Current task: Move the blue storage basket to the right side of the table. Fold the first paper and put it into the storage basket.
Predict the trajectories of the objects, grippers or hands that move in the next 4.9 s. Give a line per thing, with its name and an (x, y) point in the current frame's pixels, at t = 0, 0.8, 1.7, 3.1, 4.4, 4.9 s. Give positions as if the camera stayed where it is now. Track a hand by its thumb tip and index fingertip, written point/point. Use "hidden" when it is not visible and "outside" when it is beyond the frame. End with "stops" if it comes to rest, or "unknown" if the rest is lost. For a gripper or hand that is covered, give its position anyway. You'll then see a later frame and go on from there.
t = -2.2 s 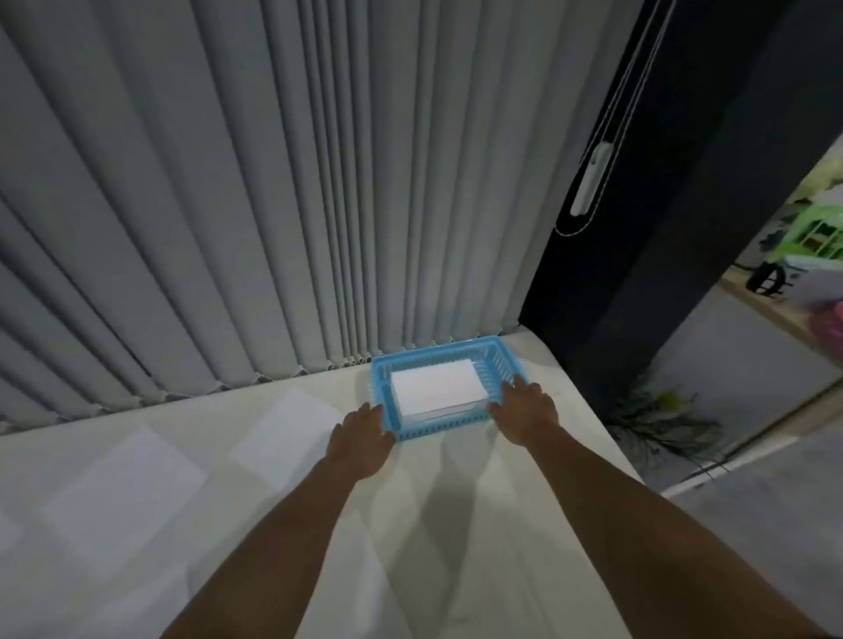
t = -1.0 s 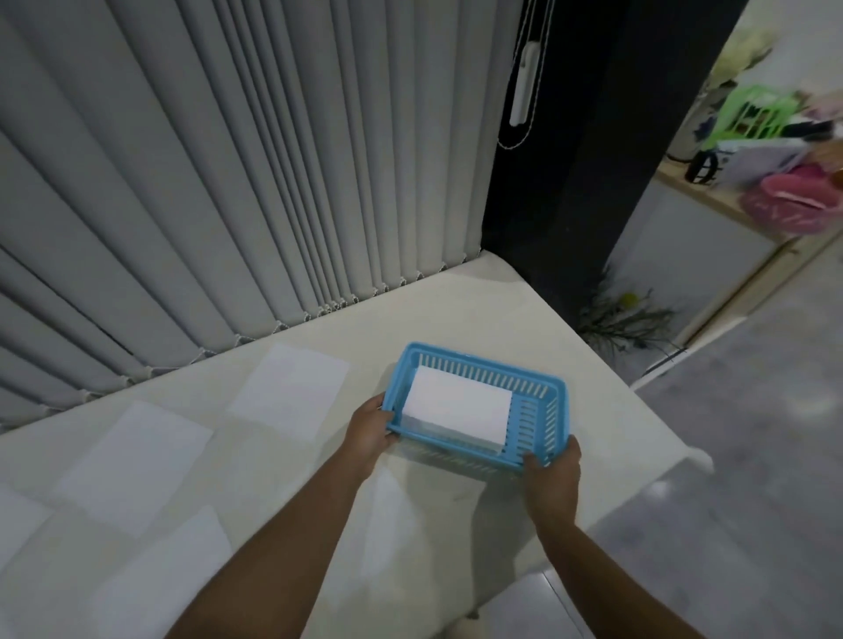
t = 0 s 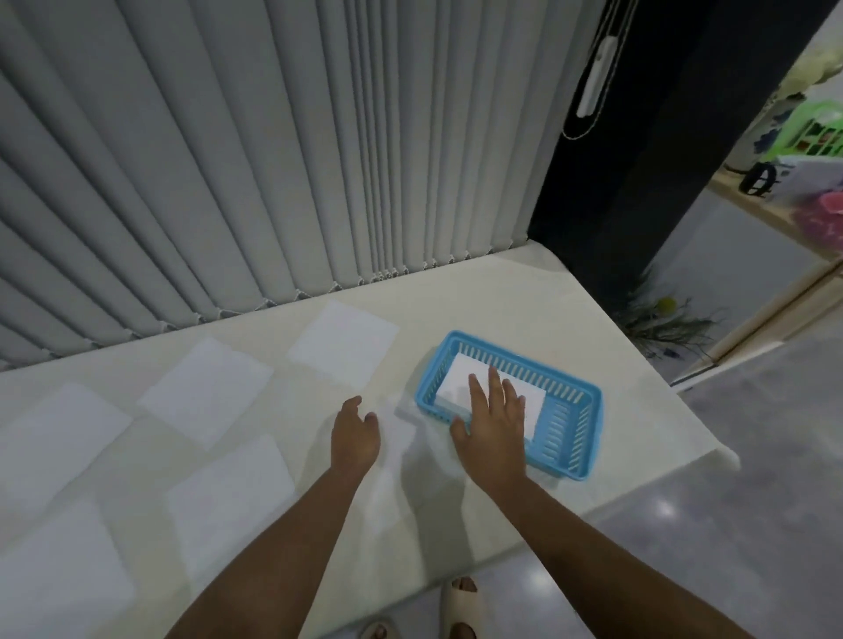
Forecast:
white paper sheet: (385, 472) (400, 478) (377, 478) (366, 401) (494, 400) (489, 399)
left hand: (369, 415)/(358, 401) (339, 439)/(337, 435) (352, 468)/(345, 448) (363, 400)/(359, 392) (420, 374)/(438, 367) (424, 372)/(443, 366)
right hand: (458, 421)/(475, 379) (392, 406)/(388, 398) (421, 475)/(405, 463) (398, 414)/(397, 433) (537, 402)/(543, 413) (529, 395)/(532, 405)

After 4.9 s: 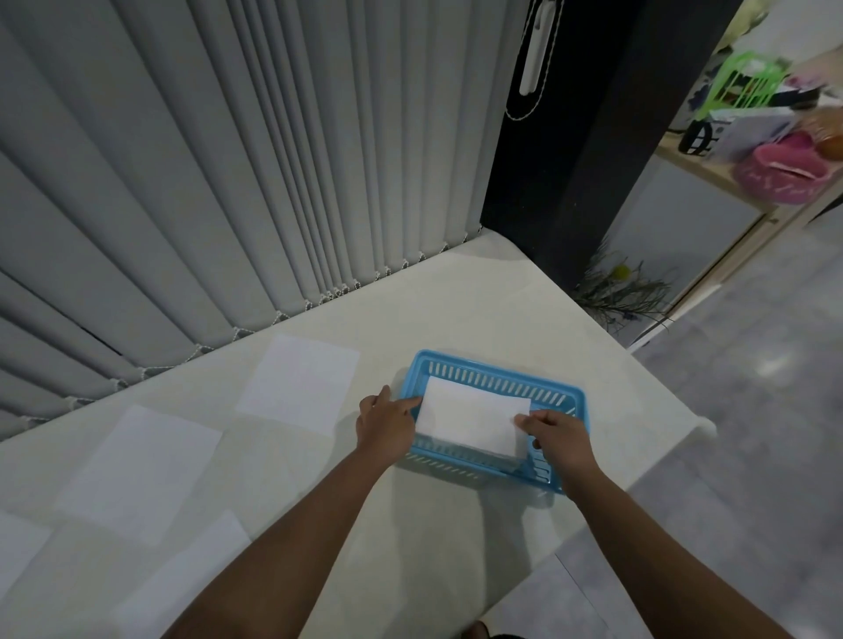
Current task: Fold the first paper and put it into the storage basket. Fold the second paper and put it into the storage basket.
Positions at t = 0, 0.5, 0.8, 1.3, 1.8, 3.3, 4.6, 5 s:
white paper sheet: (299, 383) (299, 383) (299, 383) (299, 383) (299, 383) (305, 377) (323, 388) (322, 389)
left hand: (400, 407)/(419, 394) (403, 408)/(419, 394) (411, 401)/(417, 371) (467, 426)/(448, 379) (437, 414)/(414, 376) (249, 383)/(256, 371) (286, 396)/(281, 387) (275, 409)/(276, 405)
right hand: (517, 415)/(522, 426) (515, 416)/(520, 426) (521, 413)/(539, 396) (476, 440)/(494, 395) (488, 419)/(497, 382) (285, 338)/(273, 342) (344, 367)/(339, 350) (369, 389)/(356, 378)

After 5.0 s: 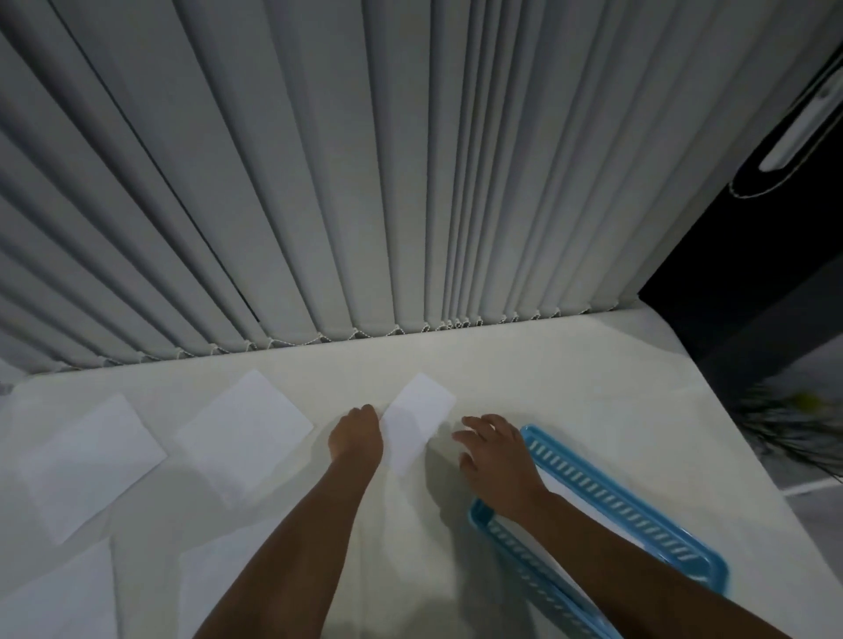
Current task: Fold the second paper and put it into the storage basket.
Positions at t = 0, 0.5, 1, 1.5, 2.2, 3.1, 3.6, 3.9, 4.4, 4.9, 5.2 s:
blue plastic storage basket: (595, 547) (595, 547) (595, 547) (595, 547) (595, 547) (595, 547) (595, 547) (595, 547) (595, 547) (595, 547) (574, 531)
white paper sheet: (414, 420) (424, 422) (464, 475) (537, 483) (590, 547) (571, 536) stops
left hand: (365, 424)/(367, 418) (411, 432)/(398, 424) (435, 477)/(447, 480) (512, 476)/(517, 472) (498, 474)/(512, 470) (488, 475)/(510, 471) (488, 479)/(508, 474) (489, 483)/(511, 476) (574, 532)/(565, 469) (562, 545)/(548, 460) (510, 481)/(490, 442)
right hand: (463, 448)/(452, 428) (451, 473)/(439, 477) (468, 462)/(462, 472) (559, 505)/(569, 518) (647, 575)/(645, 588) (638, 562)/(639, 579) (639, 565)/(639, 576) (635, 558)/(637, 567) (577, 567)/(605, 513) (576, 577)/(622, 524) (659, 584)/(719, 572)

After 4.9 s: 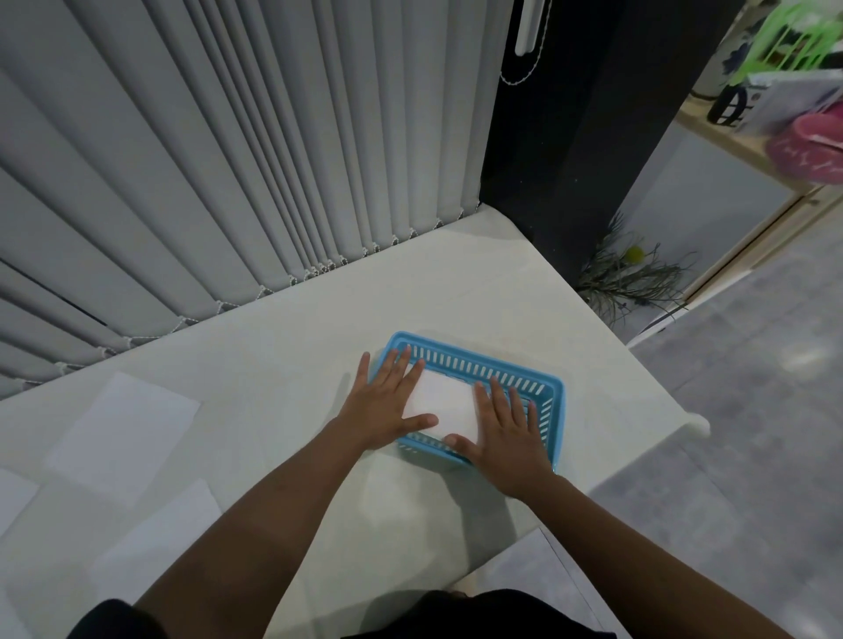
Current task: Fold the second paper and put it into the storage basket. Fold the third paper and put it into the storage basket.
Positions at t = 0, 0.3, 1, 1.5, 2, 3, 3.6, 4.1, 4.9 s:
blue plastic storage basket: (469, 403) (466, 410) (362, 426) (319, 443) stops
white paper sheet: (445, 404) (443, 406) (334, 427) (290, 442) (298, 435) stops
white paper sheet: (155, 543) (155, 543) (155, 543) (155, 543) (155, 543) (143, 622) (168, 620) (184, 602) (133, 621)
left hand: (435, 413)/(417, 354) (384, 380)/(364, 357) (251, 413)/(260, 414) (206, 426)/(212, 418) (113, 539)/(96, 516) (90, 619)/(95, 605) (155, 636)/(146, 584) (157, 638)/(144, 594) (134, 597)/(124, 594)
right hand: (450, 432)/(484, 382) (513, 413)/(556, 389) (402, 417)/(439, 393) (360, 445)/(418, 416) (234, 511)/(237, 462) (184, 548)/(188, 551) (201, 596)/(218, 561) (222, 599)/(254, 531) (200, 610)/(219, 564)

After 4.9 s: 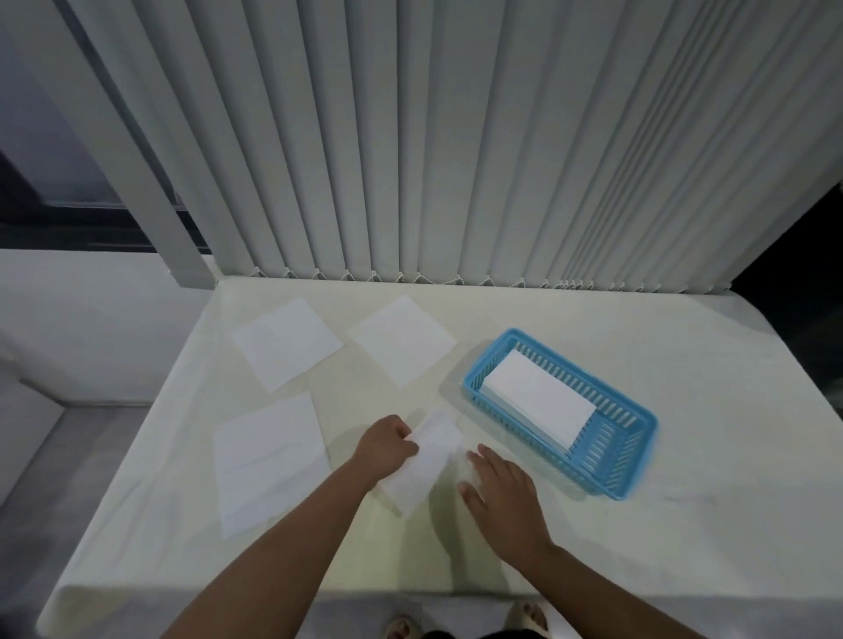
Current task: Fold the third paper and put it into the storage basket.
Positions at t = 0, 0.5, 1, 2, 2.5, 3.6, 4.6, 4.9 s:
white paper sheet: (421, 458) (413, 388) (519, 367) (552, 389) (542, 385) stops
left hand: (415, 445)/(408, 439) (415, 402)/(414, 382) (471, 358)/(475, 363) (475, 362)/(494, 359) (477, 357)/(496, 356) (486, 361)/(495, 359) (526, 388)/(520, 353) (522, 385)/(518, 352)
right hand: (462, 480)/(467, 459) (439, 411)/(439, 418) (547, 399)/(551, 419) (605, 424)/(599, 425) (596, 414)/(590, 414) (585, 416)/(589, 420) (542, 416)/(573, 397) (545, 417)/(574, 395)

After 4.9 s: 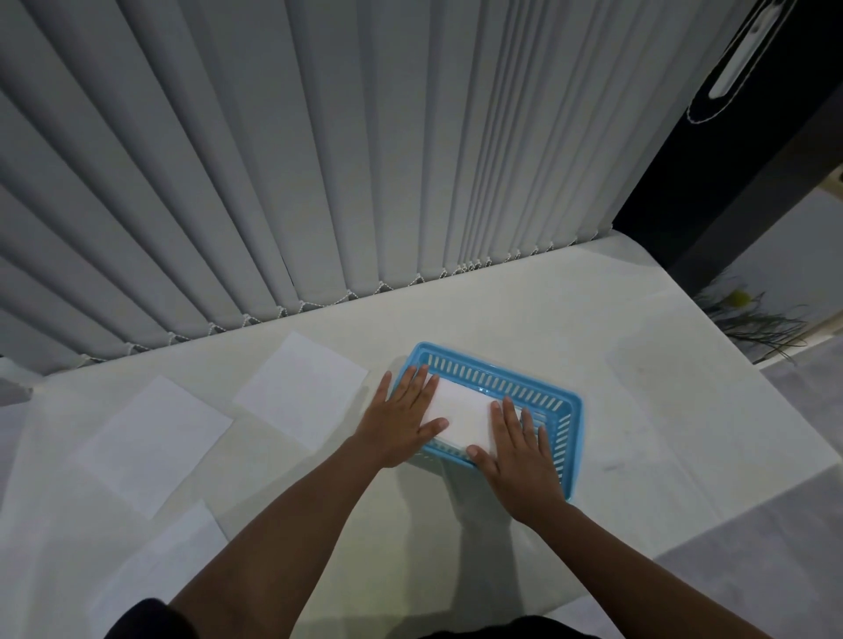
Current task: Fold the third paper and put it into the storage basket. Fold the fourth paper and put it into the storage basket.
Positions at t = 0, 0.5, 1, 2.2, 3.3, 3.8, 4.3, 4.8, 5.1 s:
white paper sheet: (464, 415) (440, 409) (440, 409) (440, 409) (440, 409) (440, 409) (440, 409) (440, 409) hidden
white paper sheet: (302, 390) (302, 390) (302, 390) (310, 393) (328, 407) (311, 384) (306, 398) (391, 385) (454, 395)
left hand: (444, 418)/(432, 371) (394, 402)/(383, 366) (283, 406)/(264, 379) (247, 381)/(248, 372) (301, 389)/(297, 392) (290, 410)/(294, 392) (301, 408)/(303, 393) (351, 380)/(360, 375) (399, 382)/(409, 395)
right hand: (475, 446)/(499, 401) (460, 408)/(480, 382) (329, 377)/(328, 346) (293, 341)/(289, 343) (337, 379)/(330, 353) (340, 391)/(340, 404) (334, 398)/(341, 413) (420, 409)/(428, 430) (494, 422)/(493, 433)

